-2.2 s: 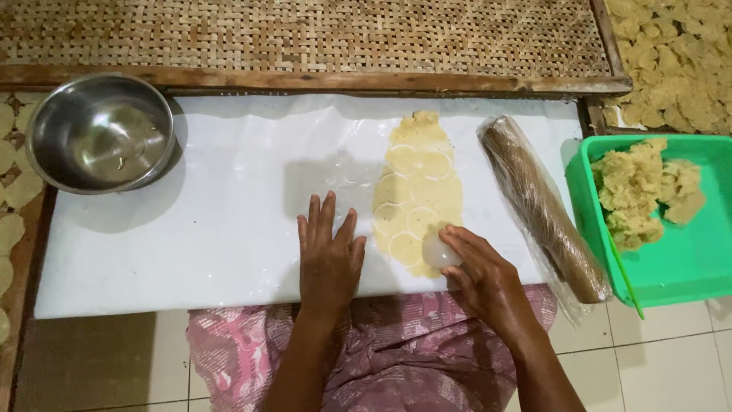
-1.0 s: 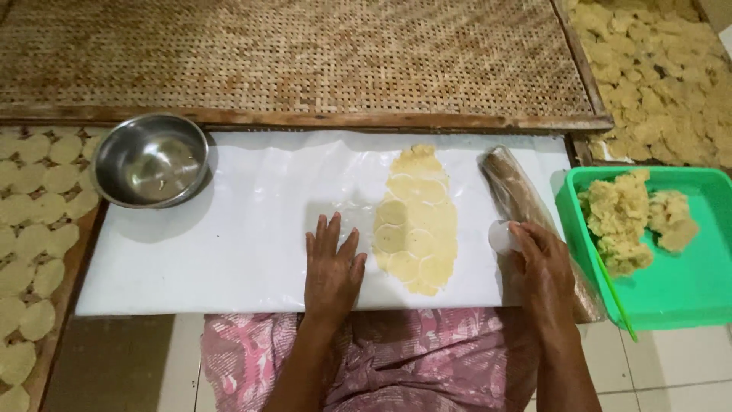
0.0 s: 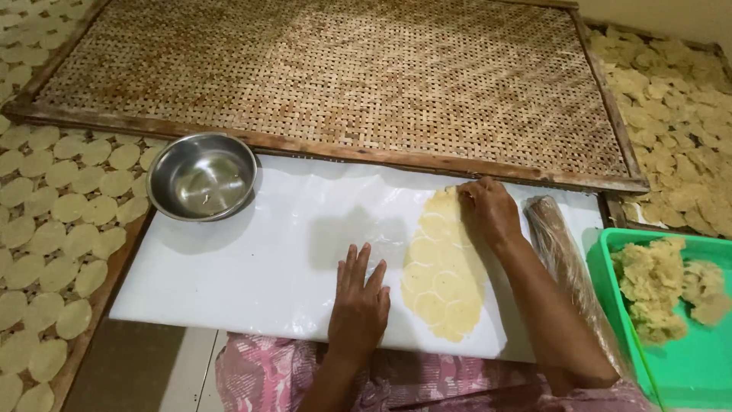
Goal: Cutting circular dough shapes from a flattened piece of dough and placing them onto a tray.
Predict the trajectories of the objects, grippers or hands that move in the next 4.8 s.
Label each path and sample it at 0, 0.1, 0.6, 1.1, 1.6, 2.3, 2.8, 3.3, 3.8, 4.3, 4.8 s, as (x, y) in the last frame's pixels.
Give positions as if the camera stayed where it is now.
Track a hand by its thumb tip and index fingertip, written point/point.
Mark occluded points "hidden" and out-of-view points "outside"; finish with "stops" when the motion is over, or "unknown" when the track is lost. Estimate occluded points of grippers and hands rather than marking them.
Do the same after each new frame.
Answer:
right hand: (462, 196)/(460, 192) (462, 194)/(461, 191) (464, 187)/(468, 191) (462, 188)/(462, 185) (477, 191)/(479, 190) (508, 177)/(496, 162) (509, 170)/(501, 164) (592, 187)/(604, 194) (631, 236)/(627, 231) (629, 219)/(644, 221) (461, 199)/(452, 189)

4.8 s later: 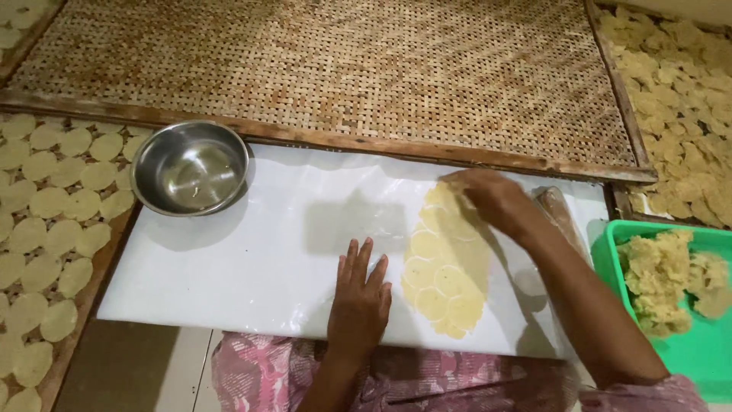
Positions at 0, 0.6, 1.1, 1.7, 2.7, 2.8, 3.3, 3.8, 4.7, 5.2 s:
plastic-wrapped wooden rolling pin: (571, 235) (571, 235) (571, 235) (571, 235) (571, 235) (571, 235) (576, 287) (578, 283) (575, 266) (580, 260)
larger yellow dough offcut: (450, 191) (473, 198) (517, 223) hidden hidden hidden (523, 237) stops
left hand: (387, 287)/(383, 257) (388, 286)/(383, 255) (386, 285)/(383, 258) (388, 285)/(384, 257) (388, 288)/(384, 257) (388, 286)/(383, 257) (387, 284)/(384, 256) (388, 285)/(383, 258) (386, 287)/(383, 259) (381, 255)/(397, 224)
right hand: (464, 192)/(455, 182) (482, 193)/(475, 186) (540, 209)/(530, 206) (488, 219)/(454, 209) (473, 217)/(455, 205) (475, 216)/(458, 202) (536, 227)/(523, 215) (532, 242)/(531, 229) (557, 248)/(559, 221) (523, 312)/(523, 292)

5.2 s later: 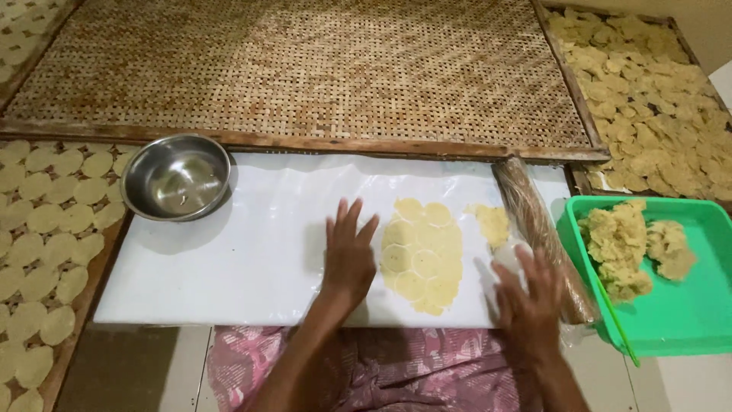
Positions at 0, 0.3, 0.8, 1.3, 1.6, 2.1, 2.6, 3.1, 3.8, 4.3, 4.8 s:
small translucent plastic cutter cup: (507, 259) (507, 259) (510, 259) (442, 210) (410, 198) (407, 200) (403, 200) (431, 193) (491, 255) stops
left hand: (360, 248)/(374, 218) (384, 214)/(398, 190) (354, 246)/(362, 213) (341, 280)/(350, 237) (342, 276)/(347, 236) (344, 273)/(346, 235) (345, 274)/(346, 236) (344, 275)/(348, 238) (381, 223)/(392, 198) (379, 237)/(389, 216) (411, 237)/(402, 207)
right hand: (496, 289)/(494, 270) (474, 311)/(478, 288) (515, 271)/(520, 243) (444, 228)/(441, 193) (415, 215)/(403, 185) (410, 216)/(398, 185) (408, 214)/(394, 185) (430, 206)/(430, 175) (493, 267)/(507, 240) stops

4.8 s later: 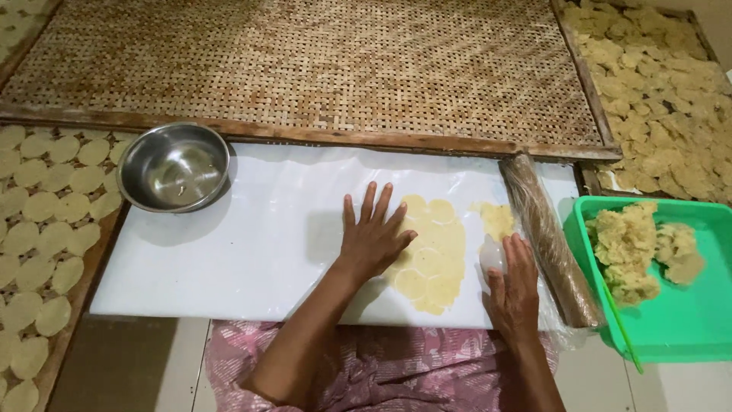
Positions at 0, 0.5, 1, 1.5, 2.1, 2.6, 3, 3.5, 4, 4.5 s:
small translucent plastic cutter cup: (493, 256) (493, 255) (494, 254) (494, 256) (493, 255) (493, 257) (494, 255) (507, 264) stops
thin yellow dough trimming: hidden hidden hidden (382, 240) (383, 261) (384, 278) (384, 278) (385, 278) (425, 266) (489, 206)
left hand: (412, 236)/(404, 205) (387, 251)/(380, 228) (401, 241)/(396, 210) (378, 251)/(374, 229) (391, 292)/(383, 251) (386, 282)/(374, 244) (391, 303)/(393, 283) (377, 283)/(379, 271) (416, 284)/(418, 243) (349, 272)/(359, 248)
right hand: (494, 268)/(508, 239) (493, 268)/(507, 240) (495, 269)/(509, 240) (495, 268)/(507, 240) (496, 269)/(508, 239) (498, 269)/(509, 240) (499, 268)/(510, 239) (497, 273)/(527, 247) (436, 272)/(430, 266) (501, 216)/(493, 195)

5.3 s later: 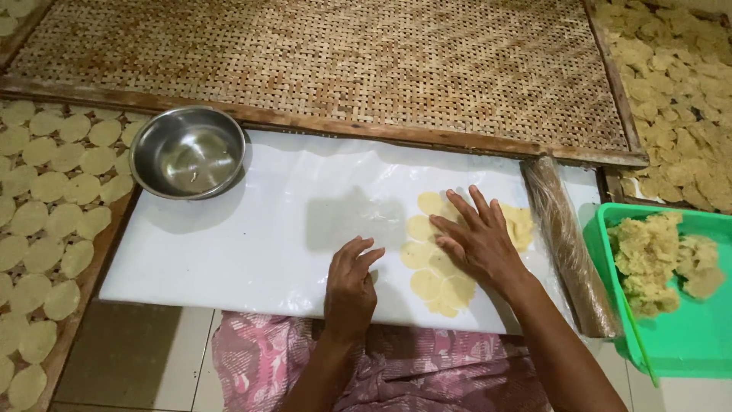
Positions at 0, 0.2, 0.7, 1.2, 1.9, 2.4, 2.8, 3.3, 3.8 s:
right hand: (439, 244)/(433, 219) (440, 240)/(441, 220) (441, 242)/(436, 220) (440, 231)/(439, 214) (474, 208)/(478, 202) (444, 229)/(435, 216) (446, 223)/(446, 218) (448, 231)/(443, 220) (451, 215)/(449, 207)

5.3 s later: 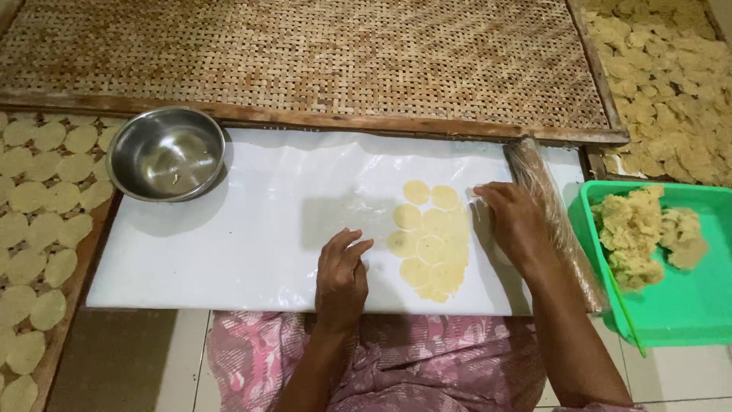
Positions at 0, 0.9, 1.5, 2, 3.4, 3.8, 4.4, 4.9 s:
small translucent plastic cutter cup: hidden (502, 243) (457, 235) (457, 237) (455, 235) (455, 234) (514, 240) hidden
right hand: (492, 204)/(478, 190) (502, 260)/(497, 227) (459, 253)/(454, 216) (459, 252)/(453, 216) (457, 250)/(451, 215) (458, 249)/(454, 214) (516, 256)/(515, 219) (460, 221)/(467, 196)

